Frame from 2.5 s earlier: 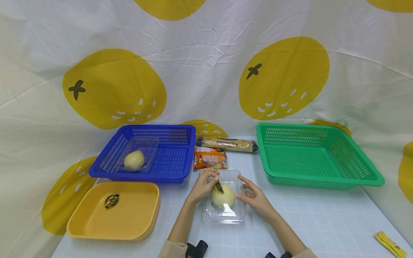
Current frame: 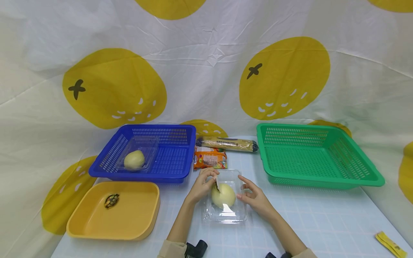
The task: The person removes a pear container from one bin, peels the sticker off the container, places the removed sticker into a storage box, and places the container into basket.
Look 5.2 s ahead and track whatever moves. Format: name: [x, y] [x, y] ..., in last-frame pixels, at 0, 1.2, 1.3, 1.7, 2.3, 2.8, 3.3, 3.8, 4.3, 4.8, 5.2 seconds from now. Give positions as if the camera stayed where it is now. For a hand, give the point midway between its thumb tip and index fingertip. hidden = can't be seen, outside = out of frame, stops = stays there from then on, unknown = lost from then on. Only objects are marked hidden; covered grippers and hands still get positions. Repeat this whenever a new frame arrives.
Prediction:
black and gold sticker: [217, 186] [216, 185] [216, 185] [215, 184] [213, 183] [212, 182] [219, 178] [219, 178] [208, 177] [183, 184] [152, 188]
left hand: [216, 182] [216, 181] [216, 181] [216, 181] [215, 181] [214, 179] [213, 175] [212, 176] [200, 175] [174, 184] [139, 191]

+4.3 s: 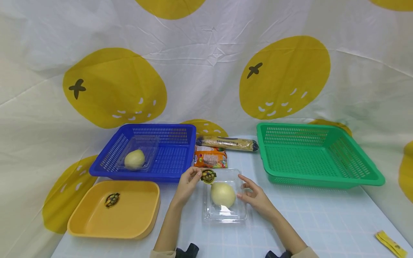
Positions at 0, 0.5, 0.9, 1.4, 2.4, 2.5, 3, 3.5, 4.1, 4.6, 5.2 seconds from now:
black and gold sticker: [208, 176] [183, 183] [152, 187] [124, 192] [126, 197] [126, 197] [126, 197] [132, 207] stops
left hand: [200, 175] [174, 184] [139, 190] [113, 196] [115, 199] [117, 200] [118, 201] [121, 205] [120, 202] [116, 194] [132, 189]

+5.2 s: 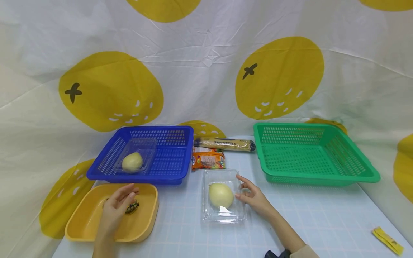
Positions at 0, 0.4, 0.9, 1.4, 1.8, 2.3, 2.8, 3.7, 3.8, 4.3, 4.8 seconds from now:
left hand: [130, 192] [161, 187] [191, 190] [202, 187] [206, 189] [209, 192] [208, 193] [205, 193] [204, 194] stops

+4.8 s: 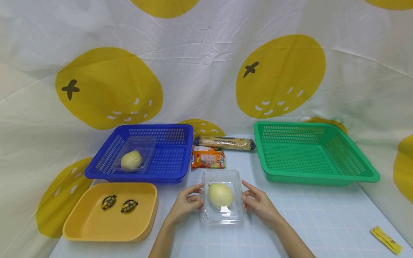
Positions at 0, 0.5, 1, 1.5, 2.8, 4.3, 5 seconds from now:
clear plastic container with pear: [222, 196] [222, 193] [220, 188] [217, 180] [205, 151] [170, 141] [165, 147]
left hand: [202, 196] [200, 191] [197, 186] [194, 180] [181, 149] [145, 142] [142, 146]
right hand: [242, 192] [242, 190] [241, 185] [238, 179] [224, 147] [187, 138] [177, 145]

